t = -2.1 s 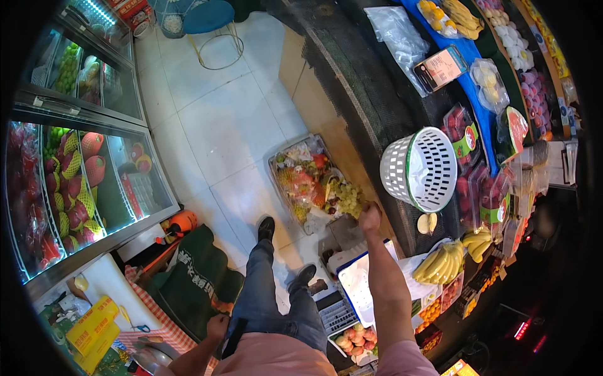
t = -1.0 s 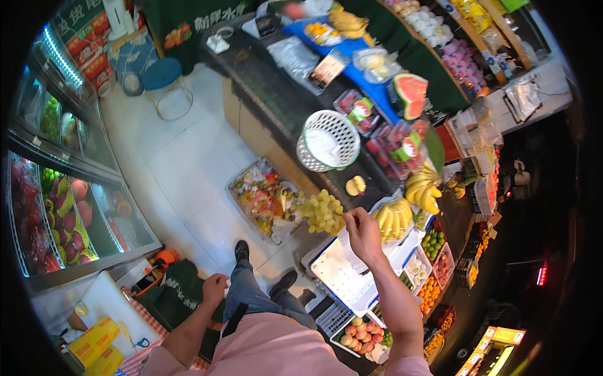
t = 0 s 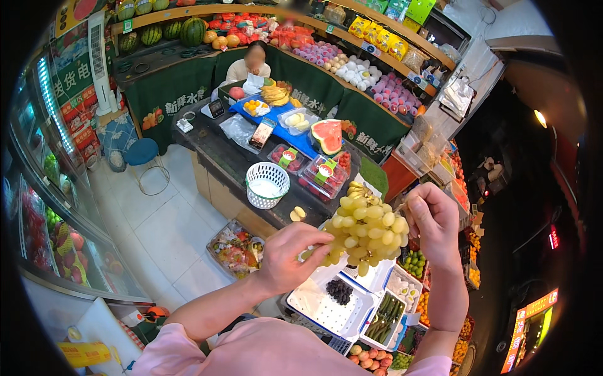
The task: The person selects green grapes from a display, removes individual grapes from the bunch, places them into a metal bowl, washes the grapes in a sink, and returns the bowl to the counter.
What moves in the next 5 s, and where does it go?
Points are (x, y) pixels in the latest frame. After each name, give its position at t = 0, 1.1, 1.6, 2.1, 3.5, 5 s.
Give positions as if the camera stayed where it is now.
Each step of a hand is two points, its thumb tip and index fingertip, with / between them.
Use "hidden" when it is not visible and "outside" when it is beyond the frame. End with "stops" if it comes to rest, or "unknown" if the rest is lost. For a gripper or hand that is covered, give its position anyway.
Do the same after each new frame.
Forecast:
large bunch of green grapes: (364, 230) (372, 234) (379, 237) (336, 250) (323, 271) (314, 246)
left hand: (326, 248)/(328, 237) (317, 244)/(311, 237) (346, 275)/(333, 212) (310, 234)/(346, 239) (304, 244)/(340, 259) (307, 241)/(312, 226)
right hand: (411, 196)/(406, 205) (422, 204)/(415, 212) (406, 213)/(411, 213) (378, 205)/(392, 209) (352, 232)/(351, 236) (346, 227)/(341, 233)

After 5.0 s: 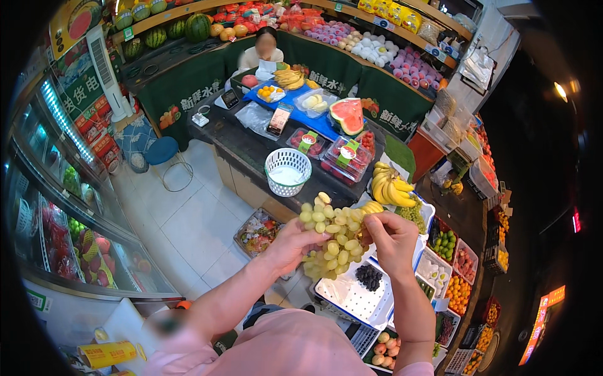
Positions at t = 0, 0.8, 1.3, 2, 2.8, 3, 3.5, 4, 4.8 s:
large bunch of green grapes: (334, 239) (335, 230) (333, 228) (342, 234) (357, 247) (358, 248) (356, 254) (359, 258) (357, 265)
left hand: (326, 233)/(332, 216) (301, 218)/(315, 218) (315, 228)/(320, 220) (307, 222)/(321, 229) (305, 275)/(308, 266) (299, 375)/(317, 368) outside (293, 253)/(291, 245) (344, 270)/(351, 262)
right hand: (368, 217)/(364, 223) (367, 207)/(361, 213) (371, 207)/(365, 212) (383, 212)/(376, 217) (400, 227)/(392, 232) (399, 233)/(392, 239) (396, 243)/(389, 248) (394, 252)/(388, 255) (378, 254)/(375, 257)

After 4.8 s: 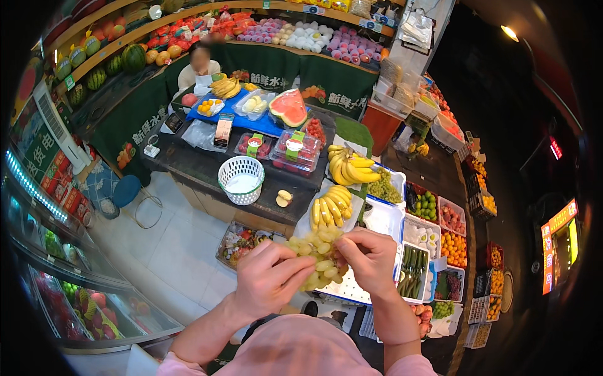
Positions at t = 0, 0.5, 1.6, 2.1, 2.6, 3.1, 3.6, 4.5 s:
large bunch of green grapes: (318, 258) (325, 258) (337, 237) (339, 233) (341, 237) (338, 243) (342, 236) (366, 258)
left hand: (306, 267)/(309, 257) (310, 255)/(322, 241) (326, 224)/(331, 223) (315, 203)/(313, 187) (322, 220)/(323, 206) (309, 224)/(326, 224) (308, 230)/(321, 226) (359, 264)/(365, 254)
right hand: (338, 241)/(336, 245) (332, 233)/(330, 238) (340, 228)/(339, 221) (357, 224)/(356, 225) (359, 233)/(358, 233) (360, 228)/(358, 229) (357, 227)/(355, 228) (365, 258)/(364, 257)

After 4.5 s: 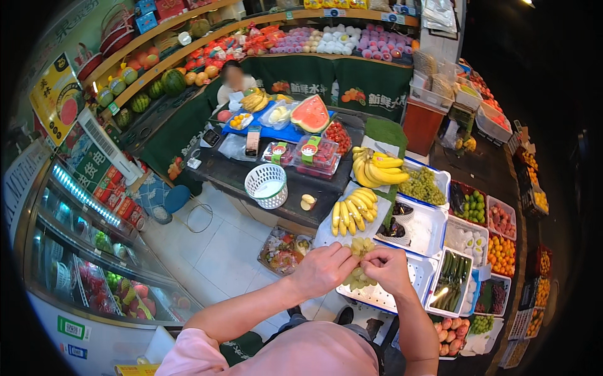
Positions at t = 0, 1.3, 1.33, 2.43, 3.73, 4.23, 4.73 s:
large bunch of green grapes: (360, 263) outside outside outside outside outside outside
left hand: (347, 268)/(354, 259) outside outside outside outside outside outside
right hand: (363, 263)/(362, 262) outside outside outside outside outside outside

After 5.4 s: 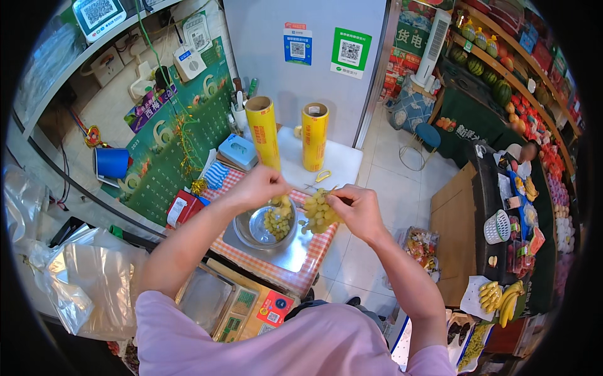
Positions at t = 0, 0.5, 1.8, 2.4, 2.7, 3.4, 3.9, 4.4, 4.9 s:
large bunch of green grapes: (320, 211) (352, 202) (434, 188) (466, 206) (473, 176) (497, 180) (515, 203) (520, 324) (487, 365)
small cluster of green grapes: (282, 204) (283, 223) hidden hidden hidden hidden hidden hidden hidden
left hand: (289, 190)/(282, 195) (287, 207)/(285, 205) (387, 178)/(393, 179) (419, 204)/(421, 208) (416, 201)/(421, 225) (441, 230)/(445, 244) (433, 240)/(432, 252) (400, 267)/(399, 269) (474, 317)/(474, 316)
right hand: (331, 198)/(332, 197) (363, 173)/(365, 172) (482, 145)/(480, 152) (529, 158)/(523, 160) (532, 120)/(526, 124) (558, 127)/(554, 139) (563, 174)/(560, 182) (533, 321)/(528, 327) (482, 372)/(479, 374)

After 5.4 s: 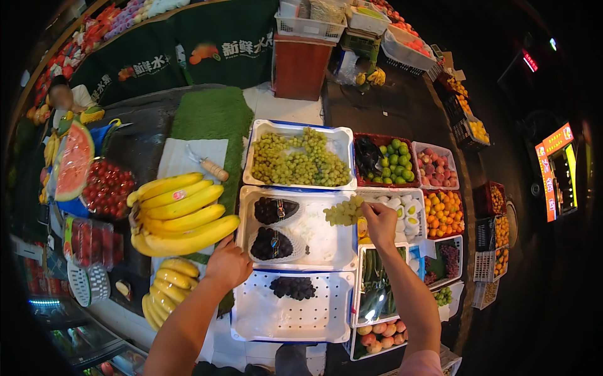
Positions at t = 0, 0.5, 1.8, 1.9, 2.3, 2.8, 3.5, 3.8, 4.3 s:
large bunch of green grapes: (345, 211) (353, 153) (328, 162) (328, 162) hidden hidden hidden hidden hidden
left hand: (250, 264)/(242, 262) (249, 270)/(240, 269) (247, 269)/(241, 268) (248, 267)/(244, 266) (295, 336)/(293, 335) outside outside outside outside
right hand: (365, 203)/(364, 206) (370, 138)/(371, 145) (304, 269)/(301, 271) (288, 300)/(286, 301) (285, 351)/(287, 353) outside outside outside outside

